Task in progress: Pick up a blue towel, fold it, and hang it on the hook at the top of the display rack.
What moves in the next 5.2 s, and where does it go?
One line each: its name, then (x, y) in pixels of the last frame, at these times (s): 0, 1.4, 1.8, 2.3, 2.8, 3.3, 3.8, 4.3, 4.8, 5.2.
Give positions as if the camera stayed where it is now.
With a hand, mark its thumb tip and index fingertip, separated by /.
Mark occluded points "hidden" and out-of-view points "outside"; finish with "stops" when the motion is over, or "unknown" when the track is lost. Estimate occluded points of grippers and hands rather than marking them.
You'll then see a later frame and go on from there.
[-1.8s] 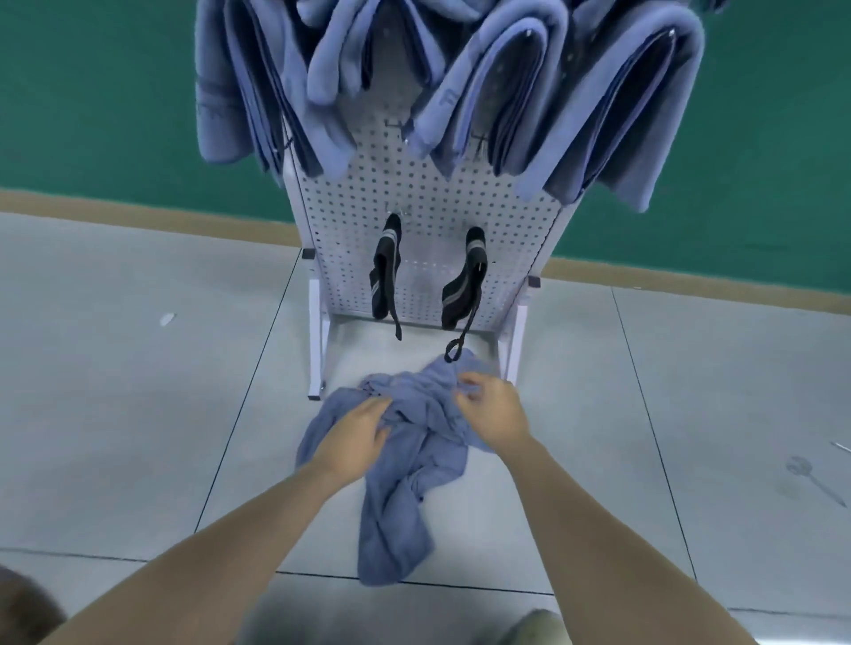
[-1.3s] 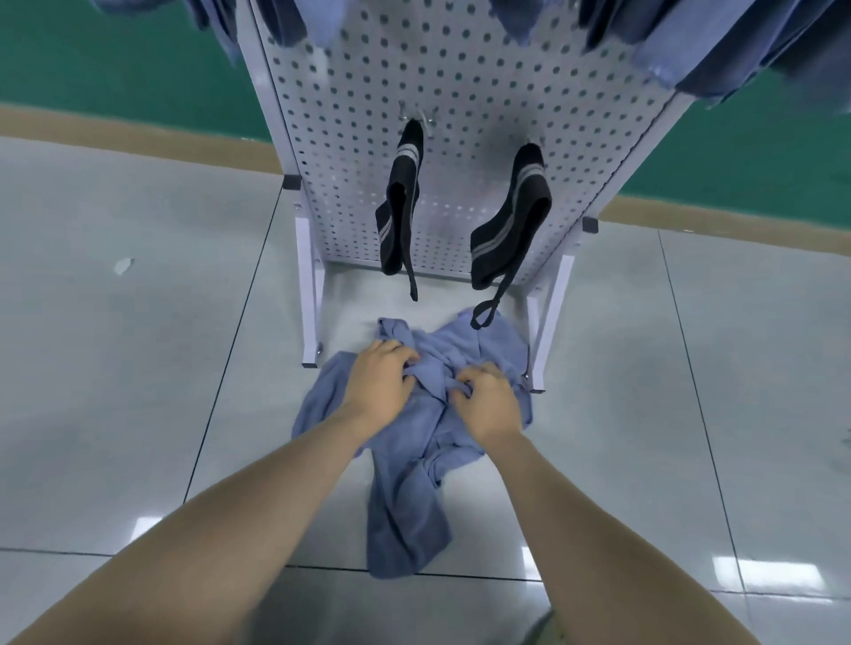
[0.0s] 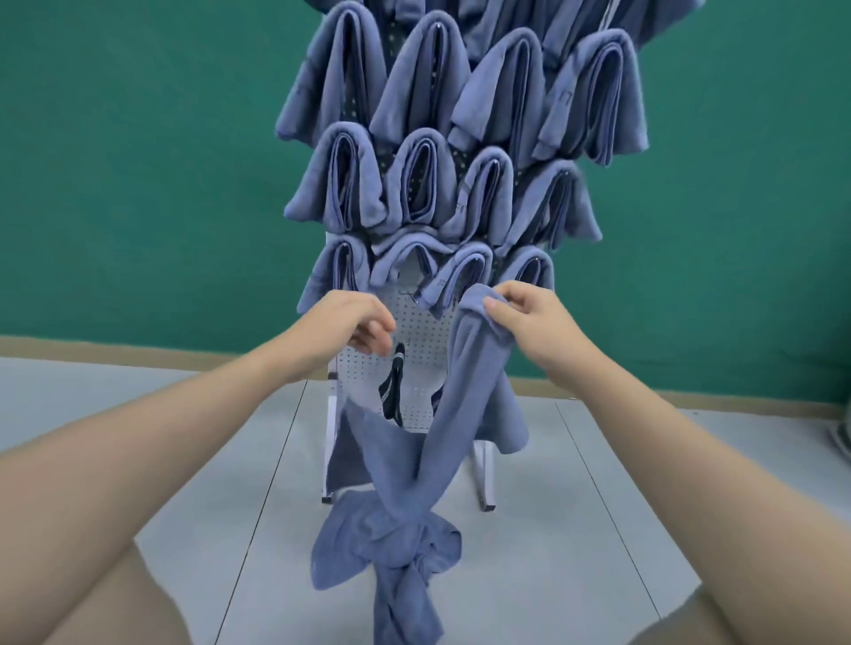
blue towel: (445, 419) (409, 392) (377, 392) (398, 346) (357, 407) (368, 375) (362, 394) (371, 371) stops
left hand: (382, 321)/(392, 335) (376, 335)/(372, 342) (364, 287)/(388, 290) (395, 384)/(395, 376) (389, 333)/(398, 335) (370, 320)/(372, 313) (329, 344)/(334, 331) (316, 323)/(313, 339) (284, 312)/(290, 326) (281, 304)/(301, 312)
right hand: (486, 300)/(486, 316) (442, 314)/(452, 326) (376, 323)/(409, 329) (419, 272)/(428, 292) (379, 311)/(382, 325) (372, 349)/(397, 368) (429, 292)/(439, 320) (445, 302)/(435, 319) (440, 322)/(430, 319) (479, 297)/(460, 317)

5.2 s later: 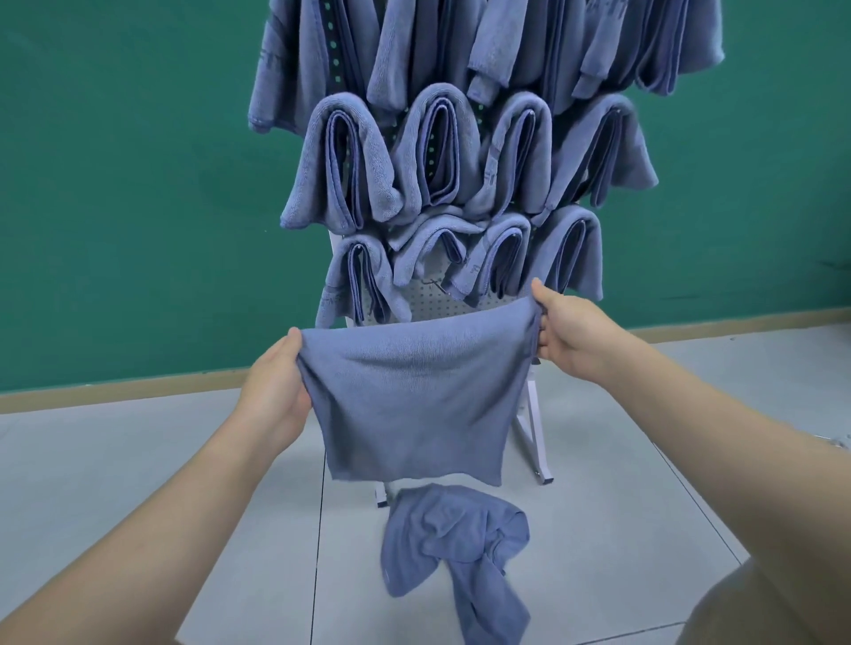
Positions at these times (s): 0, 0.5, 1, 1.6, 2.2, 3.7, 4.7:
blue towel: (416, 396) (410, 399) (425, 378) (432, 363) (443, 353) (459, 440) (472, 434)
left hand: (301, 332)/(325, 335) (314, 335)/(320, 338) (328, 321)/(335, 326) (310, 308)/(321, 313) (318, 302)/(317, 299) (439, 356)/(435, 369) (449, 348)/(473, 330)
right hand: (527, 282)/(506, 307) (516, 308)/(500, 319) (519, 298)/(505, 302) (534, 275)/(529, 306) (549, 272)/(535, 277) (457, 353)/(471, 378) (464, 332)/(465, 357)

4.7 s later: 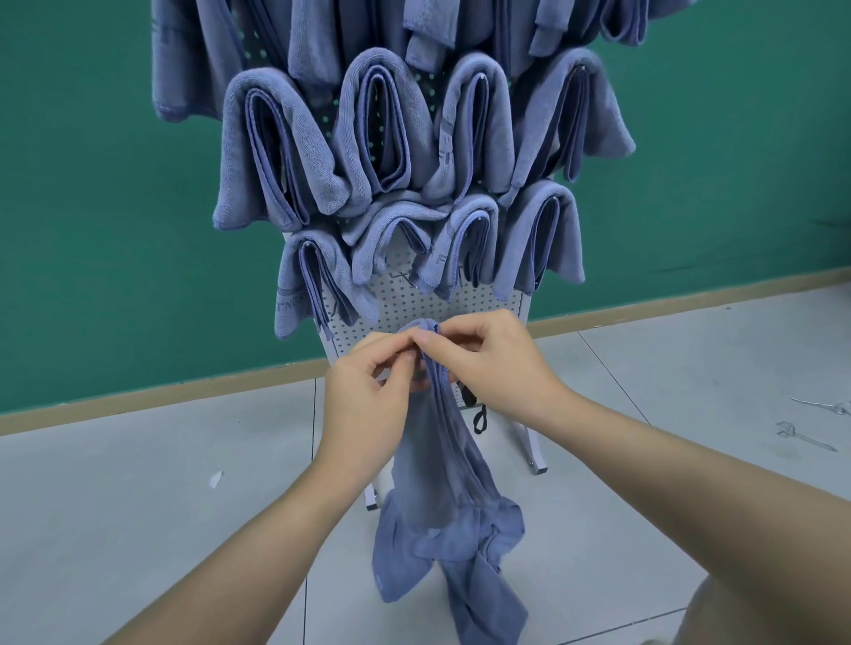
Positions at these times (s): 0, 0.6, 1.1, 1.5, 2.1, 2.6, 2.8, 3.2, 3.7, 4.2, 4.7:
blue towel: (436, 446) (431, 431) (445, 372) (487, 396) (482, 386) (426, 389) (424, 379) (411, 411) (410, 420) (411, 421) (418, 428)
left hand: (408, 352)/(431, 330) (423, 367)/(409, 369) (392, 343)/(390, 325) (411, 370)/(373, 397) (421, 387)/(407, 421) (379, 323)/(363, 298) (367, 324)/(376, 322) (369, 315)/(369, 335) (387, 335)/(357, 365) (390, 339)/(354, 369) (402, 341)/(363, 373)
right hand: (422, 333)/(426, 360) (432, 313)/(455, 349) (489, 274)/(503, 307) (489, 269)/(505, 303) (461, 292)/(514, 321) (454, 298)/(443, 316) (447, 284)/(446, 319) (426, 324)/(415, 321) (412, 339)/(450, 374) (416, 338)/(458, 367) (430, 341)/(467, 360)

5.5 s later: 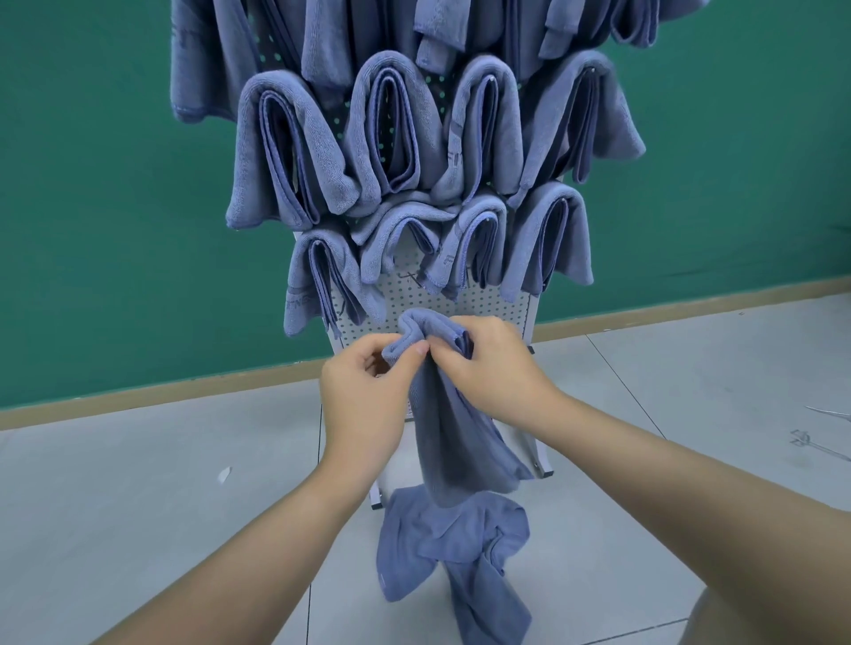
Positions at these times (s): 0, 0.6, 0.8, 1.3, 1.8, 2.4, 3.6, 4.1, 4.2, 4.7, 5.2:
blue towel: (449, 419) (429, 411) (439, 403) (437, 375) (437, 370) (468, 327) (450, 350) (397, 372) (393, 378) (394, 388) (423, 371)
left hand: (422, 347)/(418, 346) (402, 337)/(417, 313) (421, 342)/(434, 322) (445, 348)/(456, 339) (473, 359)/(458, 357) (491, 404)/(473, 398) (456, 365)/(454, 365) (403, 351)/(422, 343) (399, 351)/(417, 343) (403, 342)/(421, 335) (428, 372)/(425, 328)
right hand: (437, 340)/(466, 360) (429, 325)/(429, 346) (417, 330)/(425, 350) (461, 257)/(432, 256) (440, 273)/(426, 283) (505, 195)/(474, 208) (502, 246)/(485, 253) (489, 306)/(506, 277) (470, 325)/(458, 268) (440, 349)/(408, 291) (424, 313)/(421, 282)

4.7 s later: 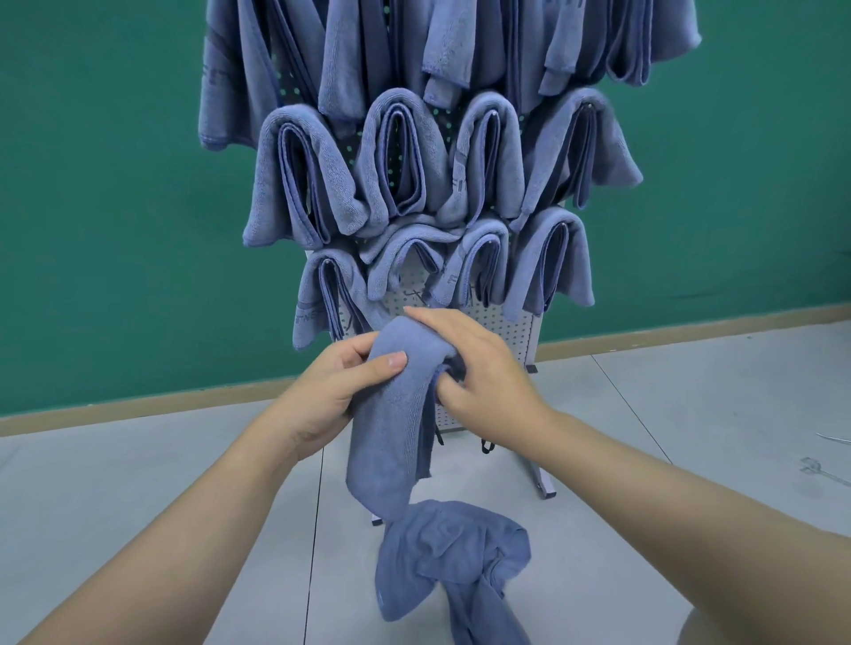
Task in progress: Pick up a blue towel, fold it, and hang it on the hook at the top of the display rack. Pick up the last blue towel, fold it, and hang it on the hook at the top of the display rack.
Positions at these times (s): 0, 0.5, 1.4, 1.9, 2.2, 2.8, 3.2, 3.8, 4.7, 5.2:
blue towel: (396, 403) (424, 387) (344, 332) (358, 333) (359, 336) (361, 350) (345, 344) stops
blue towel: (456, 559) (456, 559) (456, 559) (456, 559) (456, 559) (456, 559) (456, 559) (464, 576) (450, 431) (505, 385)
left hand: (405, 358)/(423, 351) (428, 387)/(426, 345) (310, 343)/(317, 331) (328, 339)/(338, 330) (334, 343)/(344, 342) (358, 394)/(362, 409) (377, 506)/(372, 490) (433, 544)/(437, 556) (448, 317)/(464, 327) (451, 355)/(457, 364)
right hand: (440, 366)/(412, 309) (426, 330)/(424, 301) (353, 330)/(346, 315) (361, 326)/(354, 312) (366, 332)/(358, 324) (377, 382)/(386, 401) (445, 497)/(447, 495) (480, 576)/(487, 564) (463, 345)/(447, 354) (524, 294)/(541, 322)

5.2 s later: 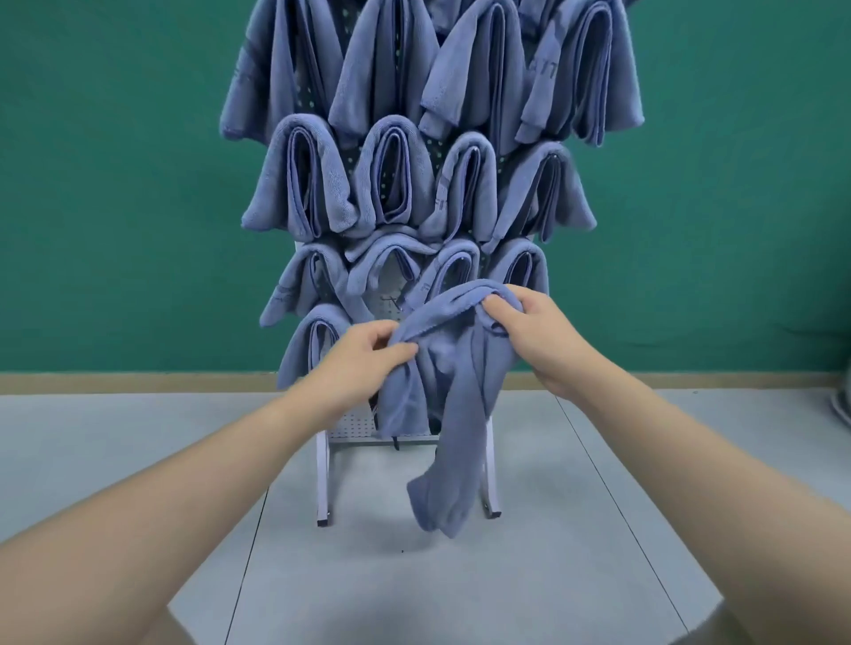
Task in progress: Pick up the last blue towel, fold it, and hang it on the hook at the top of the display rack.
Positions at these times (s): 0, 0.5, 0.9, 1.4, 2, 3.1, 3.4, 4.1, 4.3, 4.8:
blue towel: (459, 386) (432, 412) (414, 395) (408, 410) (415, 420) (401, 421) (409, 401) (397, 402) (406, 393) (405, 394)
left hand: (412, 346)/(416, 354) (364, 302)/(349, 328) (376, 344)/(375, 353) (385, 295)/(412, 296) (422, 373)/(423, 365) (397, 354)/(408, 334) (364, 364)/(373, 366) (303, 316)/(308, 346) (308, 317)/(318, 339) (311, 328)/(301, 341)
right hand: (481, 299)/(492, 325) (469, 363)/(453, 331) (454, 310)/(447, 323) (408, 320)/(414, 331) (427, 315)/(428, 322) (417, 348)/(439, 380) (463, 317)/(480, 340) (465, 312)/(468, 347) (481, 298)/(486, 341) (502, 320)/(499, 344)

